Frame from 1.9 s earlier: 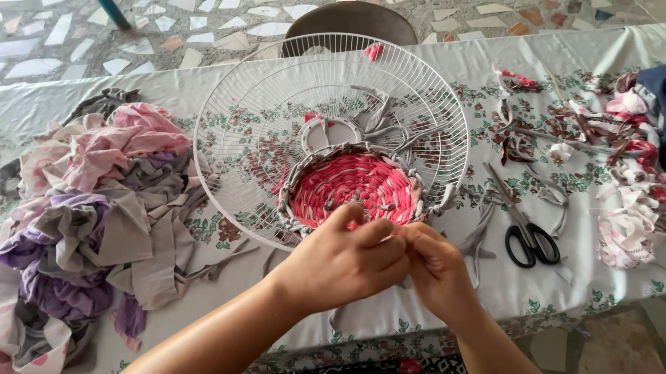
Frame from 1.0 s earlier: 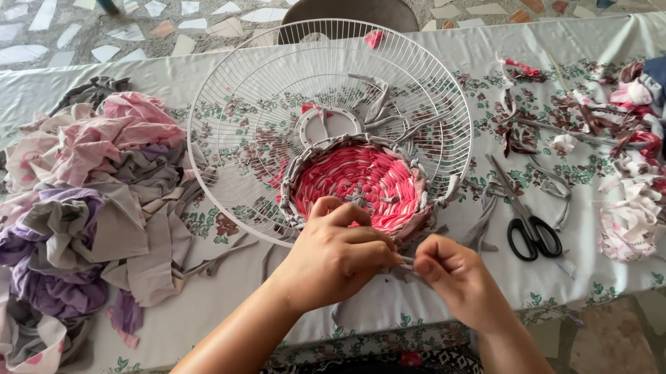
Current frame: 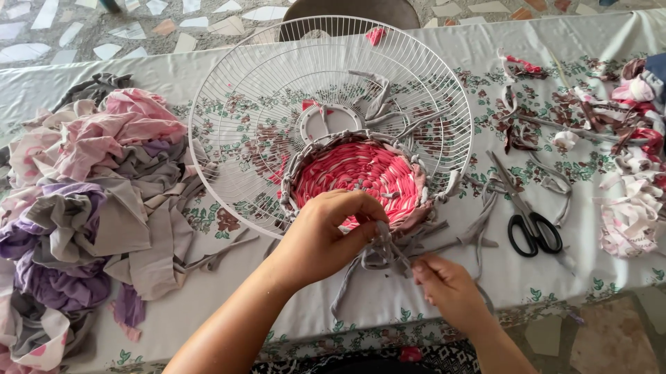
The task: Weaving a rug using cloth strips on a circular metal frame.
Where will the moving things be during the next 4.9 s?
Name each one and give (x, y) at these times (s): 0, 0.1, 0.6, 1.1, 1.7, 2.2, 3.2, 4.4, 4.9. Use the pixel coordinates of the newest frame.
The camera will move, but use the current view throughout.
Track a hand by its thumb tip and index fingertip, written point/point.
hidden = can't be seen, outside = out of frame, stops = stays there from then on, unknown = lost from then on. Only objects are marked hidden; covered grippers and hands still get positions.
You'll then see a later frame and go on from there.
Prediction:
long grey cloth strip: (398, 256) (396, 259) (355, 255) (382, 270) (387, 253) (415, 250) (404, 214) (464, 248) (450, 258)
left hand: (374, 233)/(382, 224) (375, 232)/(381, 223) (355, 274)/(340, 261) (384, 317)/(377, 321) (376, 259)/(383, 245) (368, 237)/(369, 235) (365, 257)/(361, 245) (348, 240)/(361, 228) (391, 252)/(385, 244)
right hand: (420, 270)/(417, 283) (413, 275)/(413, 289) (375, 268)/(387, 238) (395, 234)/(392, 229) (385, 265)/(390, 247) (455, 246)/(446, 246) (427, 238)/(437, 200) (578, 229)/(571, 215) (529, 232)/(525, 221)

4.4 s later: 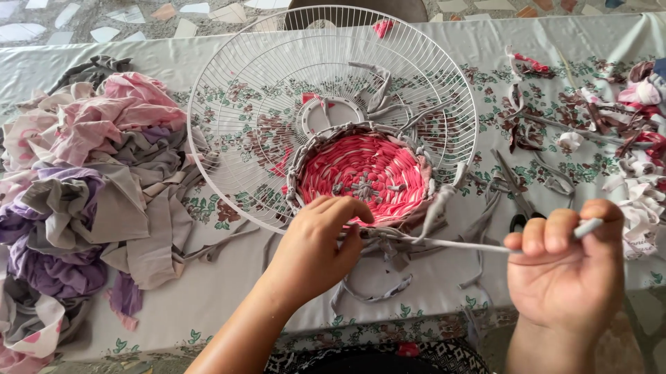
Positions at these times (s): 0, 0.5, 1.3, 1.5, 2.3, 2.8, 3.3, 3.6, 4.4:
round red and grey woven rug: (361, 178) (365, 180) (361, 179) (362, 181) (368, 188) (371, 188) stops
long grey cloth strip: (473, 246) (460, 255) (378, 275) (378, 275) (378, 275) (391, 224) (386, 229) (411, 226) (423, 216)
left hand: (354, 234)/(368, 223) (397, 248)/(391, 239) (306, 239)/(335, 211) (329, 258)/(352, 221) (363, 240)/(359, 209) (361, 227)/(361, 216) (359, 230)/(362, 216) stops
right hand: (592, 230)/(586, 216) (541, 232)/(539, 221) (437, 321)/(428, 299) (412, 238)/(412, 203) (421, 233)/(422, 206) (421, 237)/(437, 235) (399, 255)/(407, 245) (455, 238)/(450, 236) (479, 221)/(473, 209)

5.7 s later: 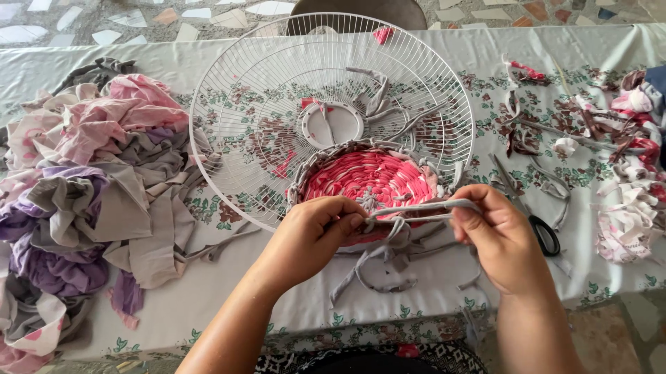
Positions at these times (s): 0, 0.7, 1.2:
long grey cloth strip: (418, 208) (399, 208) (393, 224)
left hand: (356, 221)/(361, 221) (369, 230)/(366, 219) (349, 231)/(361, 213)
right hand: (456, 213)/(449, 206) (409, 221)/(403, 211) (416, 235)/(409, 232)

